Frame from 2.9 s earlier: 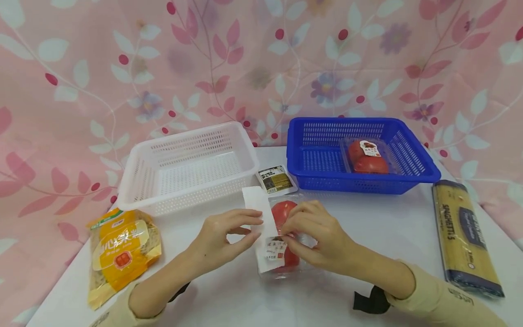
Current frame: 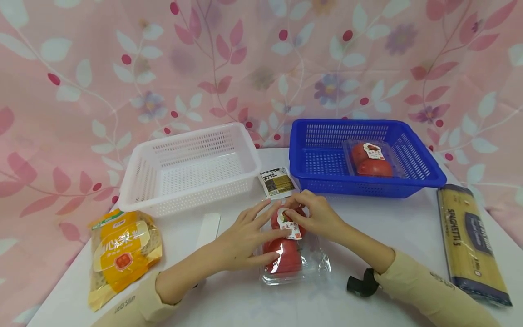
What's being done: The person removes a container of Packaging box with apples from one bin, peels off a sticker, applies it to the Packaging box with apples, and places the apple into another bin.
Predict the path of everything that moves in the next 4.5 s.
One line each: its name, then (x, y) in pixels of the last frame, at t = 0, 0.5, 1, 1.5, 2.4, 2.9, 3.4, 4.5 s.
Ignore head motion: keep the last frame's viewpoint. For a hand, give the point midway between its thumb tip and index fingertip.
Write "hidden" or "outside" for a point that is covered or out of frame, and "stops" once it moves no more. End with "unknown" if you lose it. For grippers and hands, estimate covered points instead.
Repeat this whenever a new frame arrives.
clear plastic box of red apples: (288, 243) (288, 243) (288, 243) (288, 243) (289, 239) (290, 234) (294, 209) (329, 149)
white and red printed sticker: (288, 224) (287, 226) (285, 225) (285, 224) (289, 225) (291, 221) (295, 194) (329, 127)
left hand: (283, 246) (281, 248) (279, 249) (276, 248) (291, 244) (293, 243) (296, 221) (331, 144)
right hand: (283, 213) (284, 216) (283, 223) (284, 225) (286, 235) (287, 231) (293, 207) (329, 138)

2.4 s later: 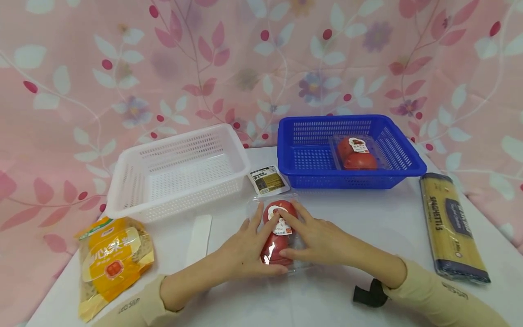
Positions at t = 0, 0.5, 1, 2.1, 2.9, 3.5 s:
clear plastic box of red apples: (279, 234) (280, 229) (281, 204) (314, 145) (314, 154) (314, 156)
white and red printed sticker: (279, 222) (282, 217) (284, 191) (314, 124) (314, 139) (315, 142)
left hand: (282, 240) (284, 238) (286, 217) (316, 140) (315, 147) (315, 155)
right hand: (277, 232) (278, 227) (282, 203) (314, 134) (318, 144) (318, 149)

